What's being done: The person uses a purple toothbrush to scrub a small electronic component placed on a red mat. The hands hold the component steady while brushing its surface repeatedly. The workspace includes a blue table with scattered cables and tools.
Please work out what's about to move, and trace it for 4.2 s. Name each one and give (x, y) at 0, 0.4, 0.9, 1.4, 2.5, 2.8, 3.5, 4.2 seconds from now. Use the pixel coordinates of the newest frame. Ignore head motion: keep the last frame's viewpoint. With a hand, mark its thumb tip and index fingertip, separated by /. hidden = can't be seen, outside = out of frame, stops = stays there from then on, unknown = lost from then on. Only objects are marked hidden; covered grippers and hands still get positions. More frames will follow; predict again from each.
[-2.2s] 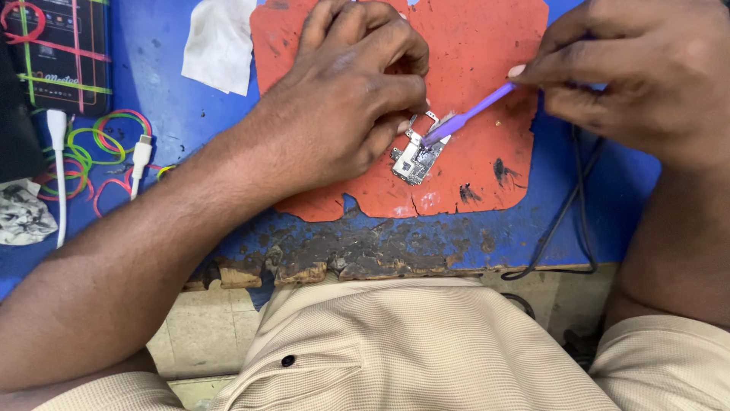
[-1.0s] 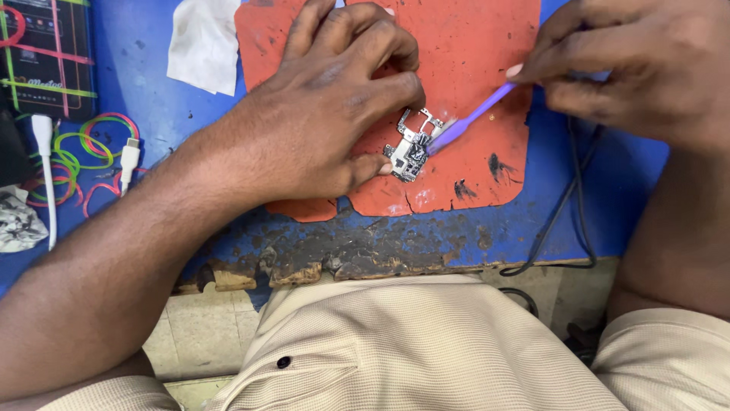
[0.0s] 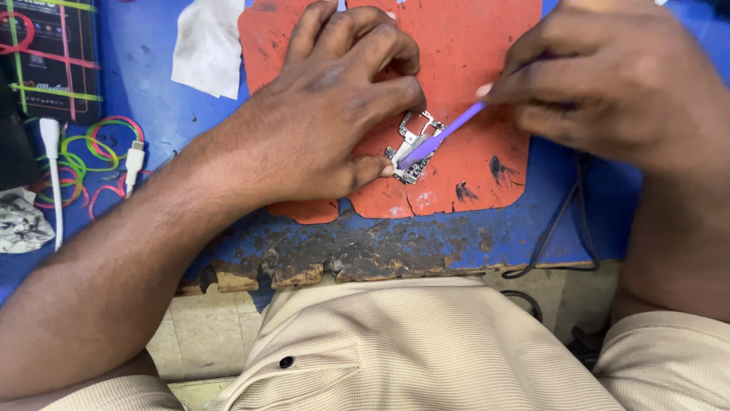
purple toothbrush: (454, 126) (465, 122) (468, 129) (463, 135) (469, 131) (468, 132) (478, 102) (472, 122)
right hand: (529, 106)/(506, 90) (528, 104)/(504, 85) (531, 115)/(504, 92) (535, 119)/(511, 101) (537, 112)/(513, 91) (531, 115)/(506, 94) (539, 91)/(521, 70) (546, 100)/(520, 78)

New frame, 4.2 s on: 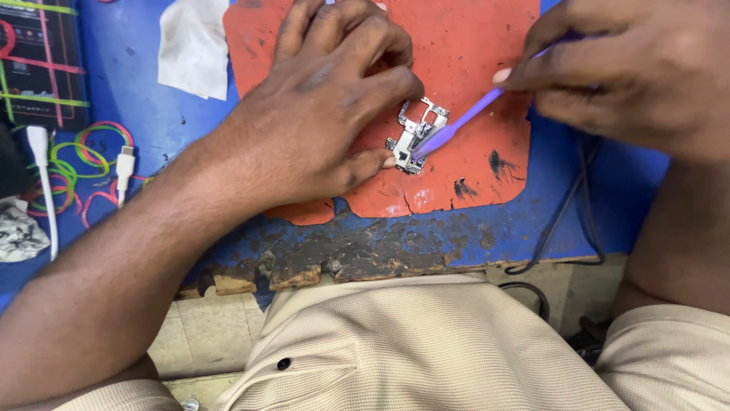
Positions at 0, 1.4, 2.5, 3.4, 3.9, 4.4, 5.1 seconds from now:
purple toothbrush: (470, 114) (456, 133) (454, 118) (464, 100) (456, 110) (455, 101) (479, 86)
right hand: (546, 90)/(519, 67) (530, 117)/(505, 99) (522, 95)/(502, 75) (519, 83)/(509, 73) (531, 89)/(512, 74) (519, 88)/(503, 72) (547, 57)/(528, 40)

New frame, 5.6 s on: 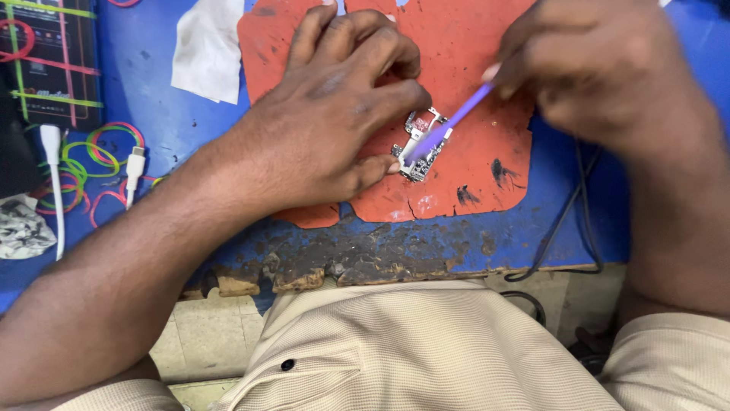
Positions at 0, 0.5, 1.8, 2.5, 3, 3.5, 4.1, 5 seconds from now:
purple toothbrush: (460, 114) (469, 96) (439, 126) (447, 131) (461, 126) (477, 116) (461, 126) (443, 138)
left hand: (388, 172)/(416, 110) (381, 168)/(414, 114) (373, 147)/(412, 117) (372, 146)/(414, 113) (387, 158)/(416, 113) (381, 169)/(415, 113) (387, 161)/(415, 111) (382, 165)/(418, 112)
right hand: (536, 68)/(514, 77) (507, 67)/(515, 76) (514, 91)/(507, 99) (507, 90)/(516, 96) (517, 90)/(513, 91) (523, 83)/(519, 87) (519, 87)/(504, 91) (528, 93)/(511, 92)

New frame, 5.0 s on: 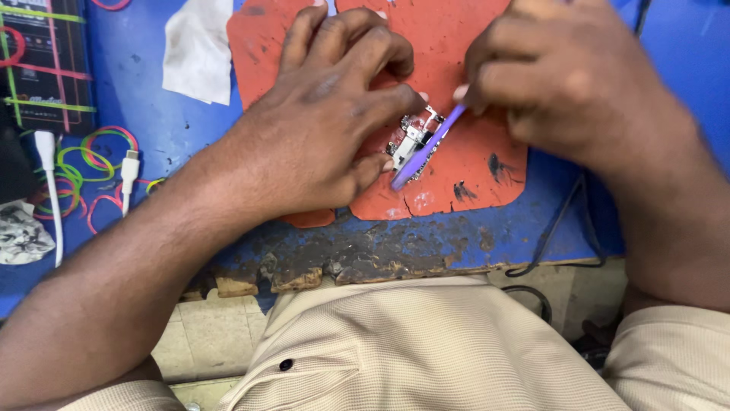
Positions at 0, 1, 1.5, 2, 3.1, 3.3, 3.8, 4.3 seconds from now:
purple toothbrush: (439, 136) (461, 120) (449, 137) (481, 105) (437, 135) (461, 102) (470, 107) (442, 145)
right hand: (524, 88)/(507, 88) (522, 81)/(501, 90) (520, 90)/(506, 92) (510, 69)/(514, 81) (503, 91)/(490, 89) (500, 72)/(498, 82) (516, 65)/(504, 72) (522, 103)/(506, 100)

